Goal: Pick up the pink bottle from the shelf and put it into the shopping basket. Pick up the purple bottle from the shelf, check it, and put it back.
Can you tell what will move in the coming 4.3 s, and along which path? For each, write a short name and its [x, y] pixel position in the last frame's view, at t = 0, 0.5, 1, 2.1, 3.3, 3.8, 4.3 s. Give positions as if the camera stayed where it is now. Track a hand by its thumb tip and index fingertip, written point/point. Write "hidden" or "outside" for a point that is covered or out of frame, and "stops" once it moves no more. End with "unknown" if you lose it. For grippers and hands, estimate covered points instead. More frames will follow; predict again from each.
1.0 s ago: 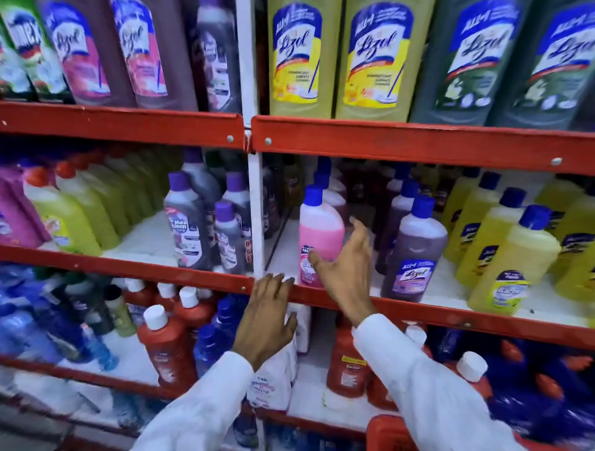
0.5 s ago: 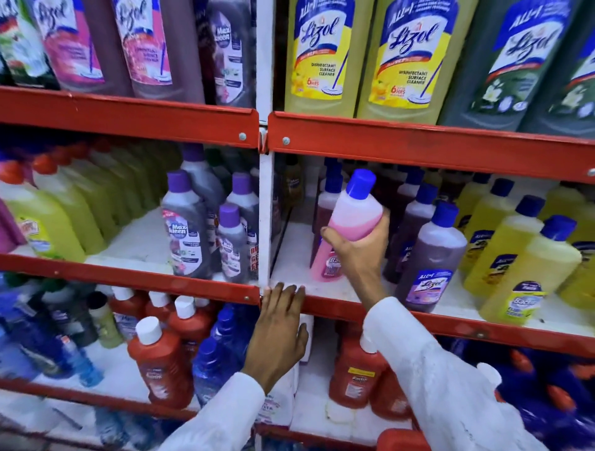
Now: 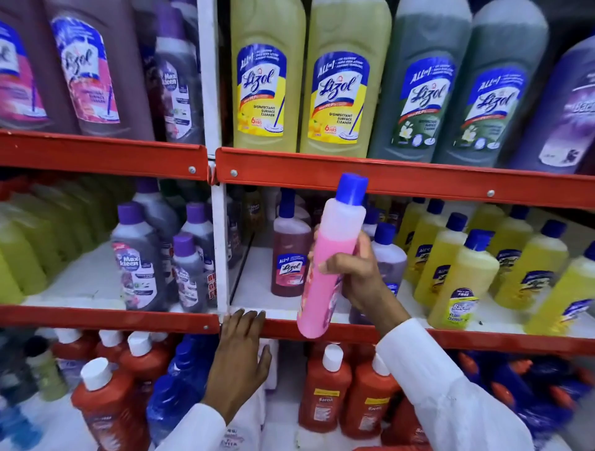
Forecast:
pink bottle with blue cap: [331, 258] [380, 340] outside outside stops
purple Lizol bottle: [383, 265] [383, 265] [383, 265] [383, 265] [450, 297] [402, 264] [384, 272]
left hand: [267, 346]/[263, 315] [368, 416]/[355, 352] outside [393, 421]/[401, 401] [339, 350]/[337, 322] [338, 355]/[340, 315] [336, 357]/[339, 317]
right hand: [322, 268]/[317, 233] [352, 358]/[383, 303] outside [430, 404]/[424, 391] [469, 306]/[429, 257] [379, 264]/[420, 249] [362, 282]/[400, 258]

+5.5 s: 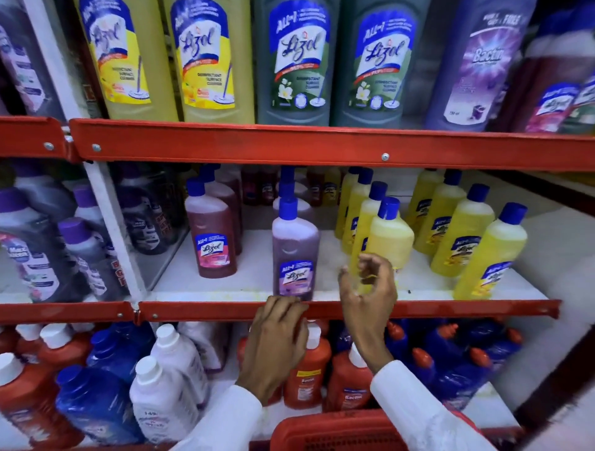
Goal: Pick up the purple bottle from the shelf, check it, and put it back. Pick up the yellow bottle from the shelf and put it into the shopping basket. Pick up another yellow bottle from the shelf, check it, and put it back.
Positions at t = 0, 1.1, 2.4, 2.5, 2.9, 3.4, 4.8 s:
yellow Bactin bottle: [388, 243] [459, 261] outside outside outside outside hidden
yellow Lizol bottle: [492, 254] [492, 254] [492, 254] [492, 254] [492, 254] [492, 254] [519, 263]
left hand: [304, 323]/[306, 306] [346, 326]/[353, 296] outside outside outside [451, 329]/[440, 295] [432, 324]/[426, 295]
right hand: [344, 266]/[362, 255] [451, 274]/[425, 241] outside outside outside/[403, 444] [479, 305]/[503, 287] [503, 268]/[568, 250]

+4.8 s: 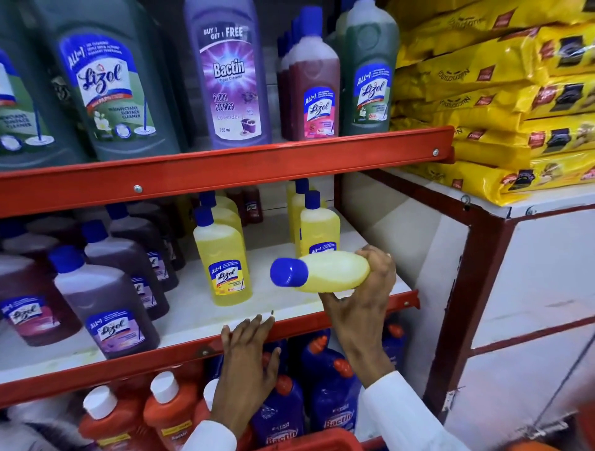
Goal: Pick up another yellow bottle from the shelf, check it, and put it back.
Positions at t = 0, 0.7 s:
yellow Lizol bottle: [325, 272] [335, 254]
right hand: [318, 279]/[359, 251] [305, 267]/[346, 242]

